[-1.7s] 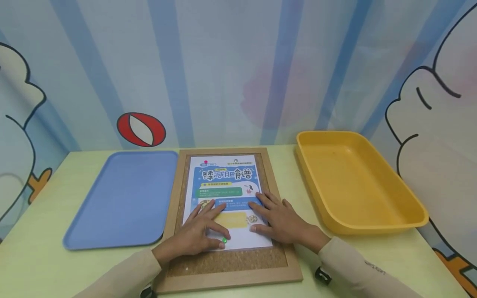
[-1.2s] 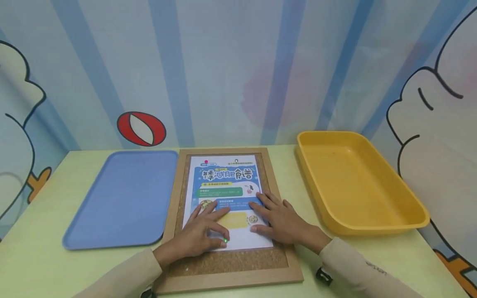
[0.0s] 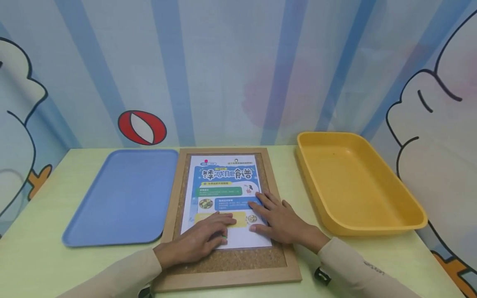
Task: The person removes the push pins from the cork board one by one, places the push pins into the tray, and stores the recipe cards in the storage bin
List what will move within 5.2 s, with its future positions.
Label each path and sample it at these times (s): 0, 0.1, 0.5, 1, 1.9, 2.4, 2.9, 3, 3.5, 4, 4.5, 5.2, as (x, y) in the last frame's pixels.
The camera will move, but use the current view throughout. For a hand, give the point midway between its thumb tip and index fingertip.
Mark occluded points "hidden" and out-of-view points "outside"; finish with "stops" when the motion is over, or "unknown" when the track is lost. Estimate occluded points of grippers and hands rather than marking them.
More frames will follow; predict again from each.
green push pin: (224, 237) (224, 237) (224, 238) (224, 239) (225, 239) (225, 240) hidden hidden hidden (218, 227) hidden hidden
left hand: (229, 231) (228, 231) (228, 233) (228, 234) (228, 236) (228, 236) (228, 235) (229, 235) (229, 232) (221, 225) (193, 213) (165, 202)

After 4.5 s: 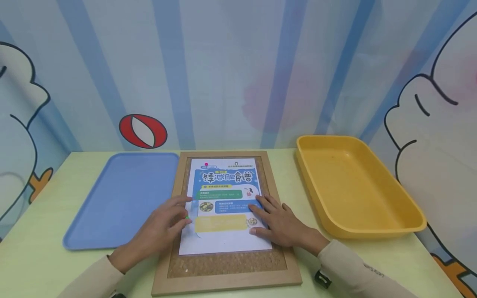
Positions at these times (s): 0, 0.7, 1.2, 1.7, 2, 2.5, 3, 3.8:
left hand: (193, 216) (165, 205) (152, 200) (147, 197) (147, 198) (149, 197) (148, 197) (173, 174)

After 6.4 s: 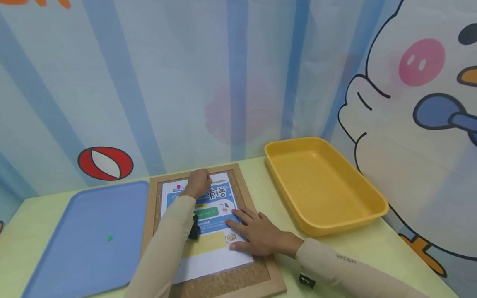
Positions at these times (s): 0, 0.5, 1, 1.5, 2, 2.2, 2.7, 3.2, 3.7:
dark gray push pin: (210, 181) (210, 180) (209, 180) (208, 179) (207, 179) (208, 180) (207, 181) (208, 188) (199, 198)
left hand: (212, 178) (213, 177) (213, 179) (211, 177) (210, 178) (210, 179) (209, 179) (210, 184) (201, 194)

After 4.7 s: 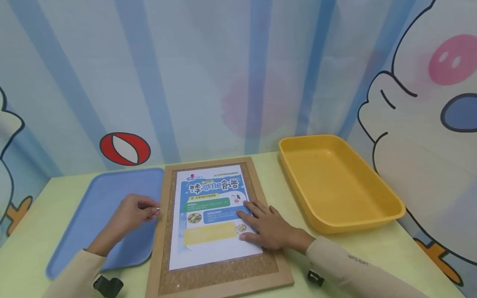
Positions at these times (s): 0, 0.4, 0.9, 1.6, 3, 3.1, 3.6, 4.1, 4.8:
dark gray push pin: (158, 210) (137, 219) (118, 226) (122, 226) stops
left hand: (164, 205) (144, 213) (127, 221) (129, 221) (151, 183) (159, 179) (187, 173) (195, 171) (197, 172)

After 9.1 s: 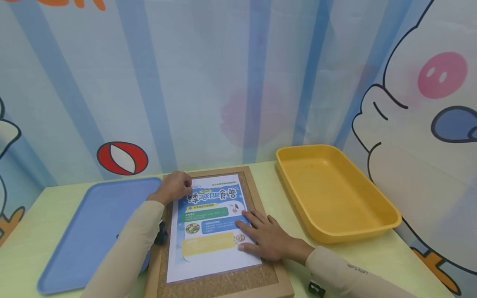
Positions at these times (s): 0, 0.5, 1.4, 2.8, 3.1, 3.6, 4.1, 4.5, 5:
left hand: (195, 187) (177, 196) (139, 222) (139, 216) (154, 210) (174, 208) (182, 200) (183, 198) (186, 195)

